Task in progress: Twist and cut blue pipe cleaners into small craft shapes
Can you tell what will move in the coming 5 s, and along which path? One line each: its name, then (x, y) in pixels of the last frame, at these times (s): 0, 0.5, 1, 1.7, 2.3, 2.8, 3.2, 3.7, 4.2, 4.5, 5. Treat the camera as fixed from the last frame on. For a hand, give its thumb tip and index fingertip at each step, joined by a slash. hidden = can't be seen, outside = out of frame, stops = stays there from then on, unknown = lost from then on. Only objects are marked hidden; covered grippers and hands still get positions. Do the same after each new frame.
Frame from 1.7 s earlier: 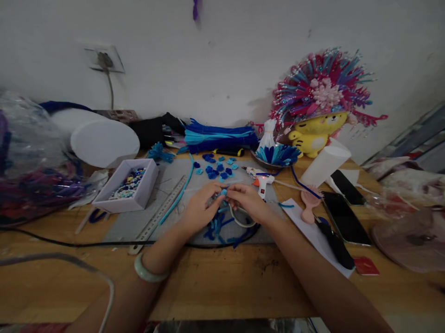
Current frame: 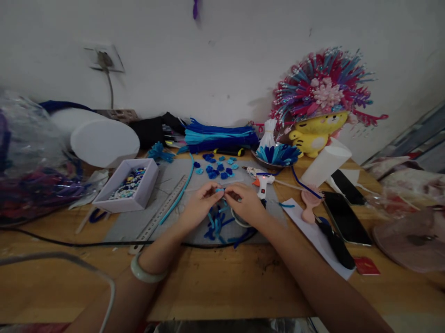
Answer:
small light blue pipe cleaner shape: (220, 190) (223, 192) (224, 188) (223, 190) (218, 188) (206, 179) (200, 175) (211, 185) (220, 194) stops
white-handled scissors: (238, 215) (238, 215) (238, 215) (238, 215) (238, 208) (235, 203) (239, 195) (230, 205) stops
left hand: (224, 193)/(223, 192) (223, 192)/(219, 190) (227, 194)/(223, 197) (222, 192)/(221, 193) (217, 188)/(213, 191) (205, 181)/(205, 179) (198, 176)/(197, 175) (209, 183)/(210, 184) (219, 192)/(219, 194) (220, 191)/(220, 194) (217, 189)/(217, 190)
right hand: (226, 195)/(223, 197) (225, 191)/(227, 196) (225, 192)/(228, 197) (223, 192)/(224, 190) (231, 206)/(237, 203) (241, 209)/(246, 208) (245, 190)/(234, 202) (225, 215)/(224, 216) (226, 224)/(232, 219) (230, 228)/(233, 222) (220, 229)/(228, 219)

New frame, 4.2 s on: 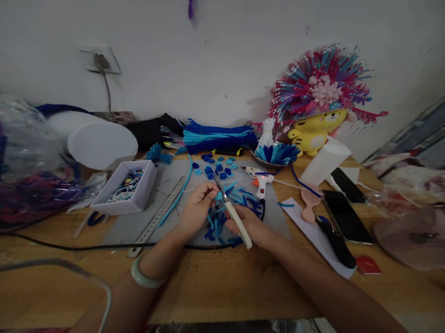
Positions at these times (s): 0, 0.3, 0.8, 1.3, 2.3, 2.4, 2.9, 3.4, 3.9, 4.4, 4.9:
small light blue pipe cleaner shape: (218, 194) (219, 196) (217, 193) (217, 194) (210, 188) (206, 185) (202, 175) (199, 170) hidden hidden hidden
white-handled scissors: (230, 209) (231, 210) (231, 207) (229, 212) (234, 205) (236, 205) (229, 221) (233, 212) stops
translucent jug with pink lid: (414, 239) (414, 239) (414, 239) (414, 239) (414, 239) (414, 239) (414, 239) (414, 239) (414, 239) (414, 239) outside
left hand: (217, 192)/(217, 194) (218, 192)/(218, 195) (215, 189)/(216, 191) (217, 190)/(217, 192) (212, 188)/(210, 187) (207, 184)/(205, 183) (202, 178)/(198, 177) (200, 164)/(199, 163) (209, 184)/(209, 179) (206, 187)/(206, 183) (206, 186)/(206, 183)
right hand: (224, 225)/(231, 220) (229, 229)/(232, 223) (218, 230)/(227, 220) (226, 227)/(229, 223) (223, 213)/(227, 221) (229, 205)/(230, 219) (228, 210)/(221, 238) (233, 217)/(238, 211) (330, 181)/(326, 179) outside outside

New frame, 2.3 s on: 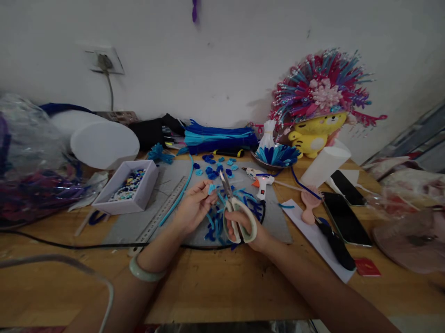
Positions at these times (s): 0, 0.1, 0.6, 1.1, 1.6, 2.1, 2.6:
small light blue pipe cleaner shape: (211, 189) (207, 186) (203, 175) (200, 171) hidden hidden hidden
white-handled scissors: (234, 205) (237, 206) (229, 222) (233, 212) stops
translucent jug with pink lid: (414, 240) (414, 240) (414, 240) (414, 240) (414, 240) (414, 240) outside
left hand: (213, 188)/(212, 187) (209, 184)/(206, 183) (203, 179)/(199, 177) (201, 164)/(200, 163) (210, 184)/(210, 179) (207, 187)/(207, 184) (207, 186)/(207, 184)
right hand: (224, 214)/(228, 221) (230, 205)/(230, 219) (229, 210)/(222, 238) (233, 218)/(238, 212) (330, 183)/(326, 181) outside outside

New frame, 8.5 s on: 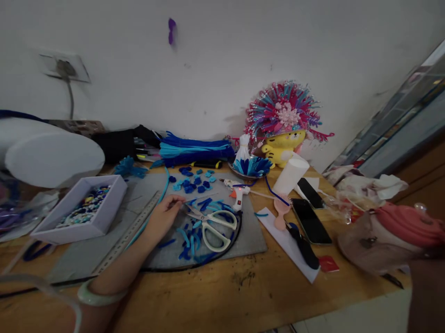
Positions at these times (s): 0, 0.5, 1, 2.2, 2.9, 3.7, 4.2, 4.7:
white-handled scissors: (212, 225) (212, 225) (212, 225) (264, 226) (247, 227) stops
bunch of blue pipe cleaner scraps: (193, 235) (193, 235) (193, 235) (193, 235) (202, 221) (190, 222) (174, 224) (165, 220)
left hand: (182, 202)/(184, 201) (181, 201)/(183, 202) (178, 201)/(182, 200) (184, 202)/(188, 201) (201, 224)/(202, 206) (199, 218)/(190, 200) (166, 193)/(180, 192) (164, 191)/(175, 186)

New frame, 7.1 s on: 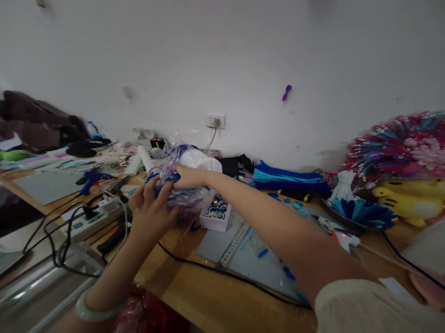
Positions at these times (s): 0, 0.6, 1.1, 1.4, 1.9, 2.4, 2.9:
bunch of blue pipe cleaner scraps: hidden (175, 174) (170, 174) (168, 173) (176, 175) (195, 174) (186, 181)
clear plastic bag of pipe cleaners: (177, 183) (175, 177) (171, 176) (167, 175) (171, 176) (186, 174) (178, 175)
bent dark blue pipe cleaner piece: (195, 226) (195, 226) (195, 226) (223, 231) (277, 241) (299, 241) (303, 237)
left hand: (177, 202)/(172, 183) (180, 198)/(170, 179) (177, 195)/(161, 178) (174, 195)/(154, 178) (183, 202)/(168, 181) (202, 199)/(190, 183) (198, 208)/(182, 193)

